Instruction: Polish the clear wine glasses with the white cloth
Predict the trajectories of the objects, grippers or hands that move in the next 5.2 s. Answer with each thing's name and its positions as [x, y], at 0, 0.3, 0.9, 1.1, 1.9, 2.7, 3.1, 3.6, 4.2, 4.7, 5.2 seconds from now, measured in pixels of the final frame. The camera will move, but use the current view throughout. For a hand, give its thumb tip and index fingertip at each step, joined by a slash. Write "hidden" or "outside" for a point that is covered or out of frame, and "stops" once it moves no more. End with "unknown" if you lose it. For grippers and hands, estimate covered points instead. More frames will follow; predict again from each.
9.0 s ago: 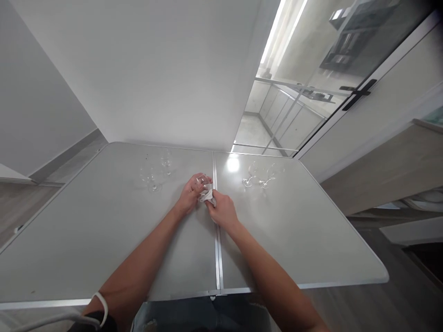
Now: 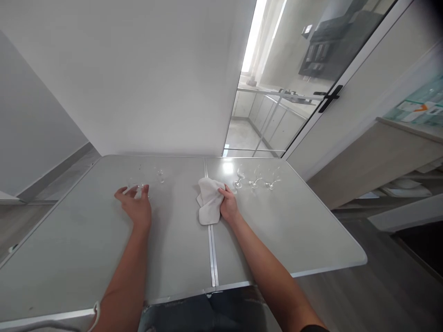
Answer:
white cloth: [210, 201] [211, 200] [209, 206] [216, 210] [222, 206] [217, 201] [219, 206] [220, 203] [221, 206] stops
clear wine glass: [135, 189] [150, 179] [207, 197] [210, 200] stops
left hand: [149, 186]/[128, 187] [159, 181]/[151, 176] [205, 206]/[205, 193] [209, 208]/[208, 195] [203, 205]/[208, 195] [205, 206]/[207, 196] [204, 203]/[207, 194] [205, 203]/[205, 193] [206, 205]/[206, 199] stops
right hand: [219, 190]/[220, 187] [221, 191]/[222, 189] [212, 200]/[210, 185] [214, 204]/[210, 186] [229, 211]/[225, 202] [228, 209]/[228, 206] [226, 208]/[227, 196] [226, 206]/[228, 200] stops

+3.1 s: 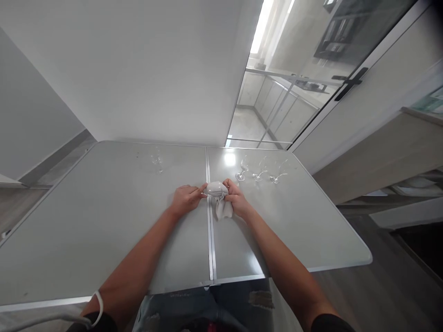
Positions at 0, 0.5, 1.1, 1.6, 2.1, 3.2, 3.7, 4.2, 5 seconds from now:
white cloth: [220, 198] [221, 196] [222, 198] [223, 198] [223, 200] [220, 195] [213, 199] [217, 198] [211, 192]
clear wine glass: [213, 191] [214, 189] [214, 192] [214, 190] [214, 193] [217, 200] [213, 200] [216, 198] [211, 196]
left hand: [204, 194]/[208, 186] [205, 195]/[205, 185] [206, 197]/[206, 190] [206, 196]/[205, 190] [207, 197]/[207, 192] [210, 207]/[209, 205] [207, 208]/[206, 210] [206, 202]/[205, 201] [208, 201]/[204, 205]
right hand: [228, 201]/[229, 189] [227, 199]/[230, 192] [229, 201]/[230, 195] [230, 201]/[232, 193] [229, 201]/[231, 193] [229, 187]/[223, 185] [222, 208]/[225, 211] [229, 181]/[220, 184] [211, 199]/[206, 195]

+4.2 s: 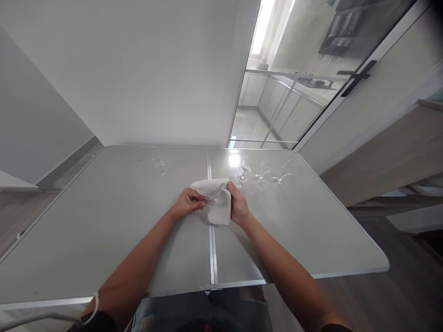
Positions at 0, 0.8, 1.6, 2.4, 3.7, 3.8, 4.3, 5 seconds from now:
white cloth: [217, 199] [212, 194] [207, 198] [207, 202] [218, 197] [224, 191] [219, 203] [255, 201]
clear wine glass: [217, 199] [211, 198] [209, 183] [202, 185] [199, 187] [198, 186] [206, 191] [252, 179]
left hand: [206, 204]/[206, 203] [209, 202]/[205, 207] [206, 191]/[206, 183] [201, 192]/[200, 176] [206, 195]/[198, 177] [206, 193]/[196, 176] [210, 203]/[206, 182] [174, 177]/[173, 180]
right hand: [229, 183]/[220, 185] [212, 200]/[206, 197] [213, 192]/[209, 186] [206, 199]/[210, 202] [220, 192]/[220, 187] [228, 188]/[226, 184] [211, 201]/[212, 195] [249, 185]/[252, 189]

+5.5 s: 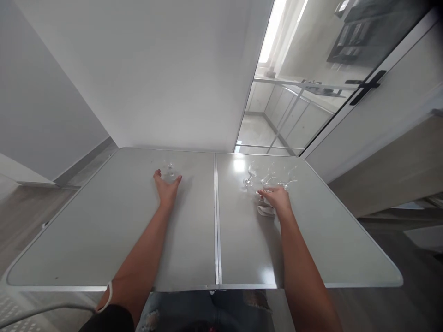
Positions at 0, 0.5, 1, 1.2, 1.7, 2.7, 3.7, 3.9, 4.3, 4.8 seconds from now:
white cloth: [265, 207] [275, 232] [235, 199] [238, 194] [224, 198] [228, 201] [232, 191] [232, 190] [231, 191] [246, 180]
clear wine glass: [168, 171] [169, 175] [205, 181] [220, 191] [218, 197] [220, 199] [225, 197] [226, 193] [225, 193] [222, 185]
left hand: [181, 177]/[162, 169] [181, 177]/[169, 170] [208, 189]/[202, 175] [219, 199]/[215, 183] [219, 206]/[217, 192] [223, 204]/[217, 212] [227, 206]/[223, 201] [225, 204]/[221, 191] [224, 206]/[221, 191] [218, 196]/[216, 184]
right hand: [259, 192]/[262, 196] [251, 210]/[264, 209] [240, 186]/[238, 184] [242, 183]/[241, 182] [225, 200]/[225, 181] [232, 199]/[224, 188] unknown

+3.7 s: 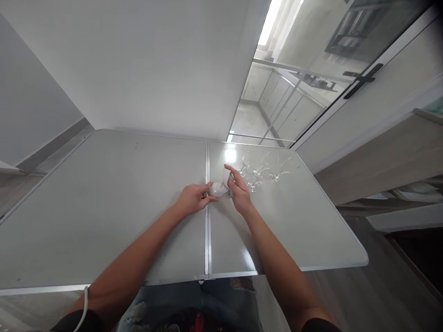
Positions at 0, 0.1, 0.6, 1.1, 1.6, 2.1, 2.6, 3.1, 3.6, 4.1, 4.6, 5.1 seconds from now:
white cloth: [224, 182] [224, 181] [223, 182] [239, 172] [227, 176] [215, 196] [225, 187] [215, 184] [230, 181] [217, 186] [210, 191] [210, 199]
clear wine glass: [218, 190] [220, 186] [218, 186] [216, 178] [215, 176] [217, 186] [221, 186] [216, 183] [221, 184] [215, 178] [205, 181] [202, 179]
left hand: [219, 198]/[214, 192] [216, 195]/[212, 182] [216, 197]/[212, 182] [209, 188]/[208, 175] [209, 182]/[210, 194] [205, 196]/[203, 197] [213, 194]/[206, 200] [212, 193]/[209, 196] [215, 191]/[210, 195] [210, 183]/[205, 174] [202, 176]/[205, 173] [201, 179]/[202, 172]

